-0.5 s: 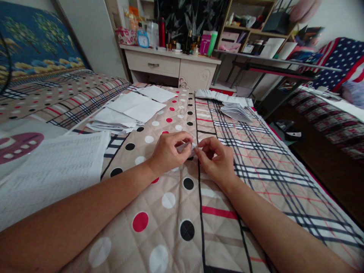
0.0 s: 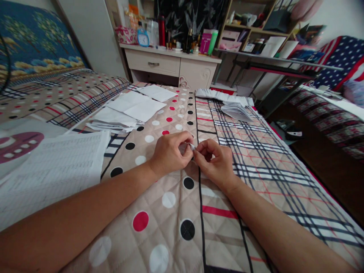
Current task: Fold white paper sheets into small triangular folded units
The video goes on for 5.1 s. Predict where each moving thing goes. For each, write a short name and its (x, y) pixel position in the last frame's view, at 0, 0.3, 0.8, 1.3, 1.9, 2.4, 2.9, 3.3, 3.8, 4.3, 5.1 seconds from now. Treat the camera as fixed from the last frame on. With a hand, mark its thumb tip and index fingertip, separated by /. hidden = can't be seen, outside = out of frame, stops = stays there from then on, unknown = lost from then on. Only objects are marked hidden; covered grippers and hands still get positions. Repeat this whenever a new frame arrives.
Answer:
small folded white paper unit: (190, 148) (192, 151) (192, 150) (194, 145) (198, 146) (193, 143) (193, 145) (193, 145) (194, 146) (194, 149) (196, 141)
left hand: (188, 148)/(193, 145) (182, 144)/(188, 142) (191, 143)/(197, 142) (185, 147)/(187, 147) (192, 153)/(188, 151) (187, 147)/(183, 145) (191, 149)/(183, 148) (189, 149)/(187, 143) (187, 144)/(182, 143) (192, 155)/(192, 151) (195, 142)/(190, 148)
right hand: (196, 153)/(198, 155) (200, 152)/(202, 154) (200, 152)/(202, 154) (204, 147)/(207, 147) (204, 149)/(202, 139) (198, 151)/(197, 150) (198, 146)/(200, 150) (200, 146)/(203, 148) (200, 145)/(203, 150) (198, 149)/(202, 152) (207, 136)/(203, 154)

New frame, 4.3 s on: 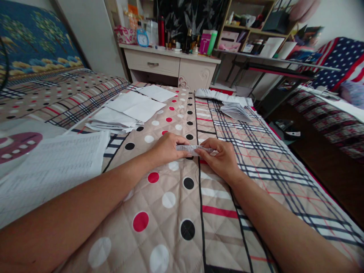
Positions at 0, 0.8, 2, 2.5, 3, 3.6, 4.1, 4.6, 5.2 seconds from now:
small folded white paper unit: (193, 149) (195, 142) (197, 141) (199, 139) (200, 141) (197, 142) (198, 147) (196, 141) (196, 136)
left hand: (192, 155)/(191, 151) (195, 142)/(190, 148) (194, 144)/(190, 137) (198, 151)/(193, 148) (195, 150)/(192, 155) (184, 139)/(179, 149) (201, 152)/(188, 150) (187, 142)/(183, 142) (187, 136)/(187, 132)
right hand: (198, 149)/(201, 152) (207, 136)/(203, 154) (201, 140)/(204, 151) (195, 144)/(202, 150) (199, 140)/(202, 153) (206, 137)/(206, 153) (196, 144)/(199, 160) (203, 139)/(202, 151) (209, 132)/(203, 142)

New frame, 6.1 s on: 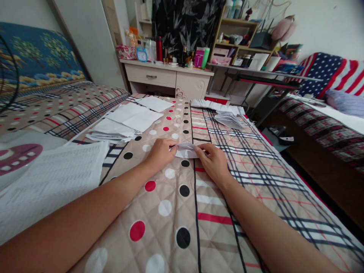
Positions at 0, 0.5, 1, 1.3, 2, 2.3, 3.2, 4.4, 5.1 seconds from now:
left hand: (177, 147)/(182, 145) (172, 146)/(179, 142) (181, 152)/(185, 142) (184, 148)/(184, 137) (181, 151)/(182, 151) (184, 153)/(182, 153) (183, 151)/(182, 149) (179, 141)/(174, 145) (180, 147)/(179, 140)
right hand: (197, 148)/(196, 151) (202, 150)/(200, 149) (203, 148)/(205, 144) (204, 149)/(206, 149) (192, 155)/(196, 149) (197, 152)/(201, 141) (200, 151)/(204, 148) (202, 148)/(200, 150) (198, 153)/(198, 143)

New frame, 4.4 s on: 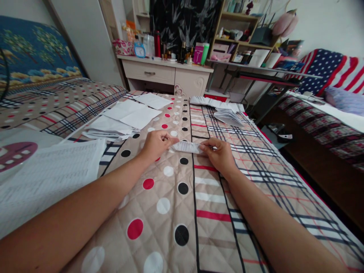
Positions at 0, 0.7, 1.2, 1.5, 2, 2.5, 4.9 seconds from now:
small folded white paper unit: (188, 147) (190, 145) (190, 147) (190, 146) (192, 139) (223, 128) hidden
left hand: (178, 138)/(173, 143) (179, 144)/(178, 138) (179, 146)/(181, 142) (176, 142)/(178, 144) (180, 135)/(177, 145) (178, 136)/(178, 144) (64, 237)/(45, 244)
right hand: (201, 145)/(199, 148) (197, 150)/(197, 140) (201, 145)/(199, 148) (197, 146)/(194, 143) (197, 146)/(192, 137) (219, 133)/(222, 125) (195, 138)/(192, 136)

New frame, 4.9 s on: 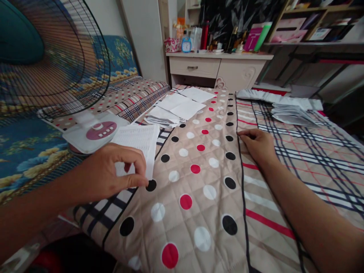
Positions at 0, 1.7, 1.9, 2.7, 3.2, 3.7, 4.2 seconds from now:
white printed paper sheet: (132, 148) (236, 147) (239, 144) (243, 148) (239, 138) (238, 145) (238, 146)
left hand: (144, 188)/(133, 189) (248, 185)/(238, 186) (249, 179)/(242, 182) (219, 148)/(233, 148) (220, 152)/(227, 151) (220, 150)/(215, 150) (216, 151)/(212, 146)

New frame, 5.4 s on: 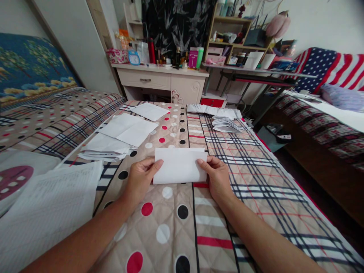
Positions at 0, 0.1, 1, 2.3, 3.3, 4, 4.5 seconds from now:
left hand: (165, 163)/(165, 162) (162, 161)/(163, 160) (164, 165)/(161, 166) (164, 163)/(159, 168) (163, 163)/(158, 168) (162, 162)/(158, 167) (163, 162)/(151, 162)
right hand: (198, 160)/(202, 163) (198, 161)/(204, 165) (205, 157)/(210, 167) (204, 158)/(209, 166) stops

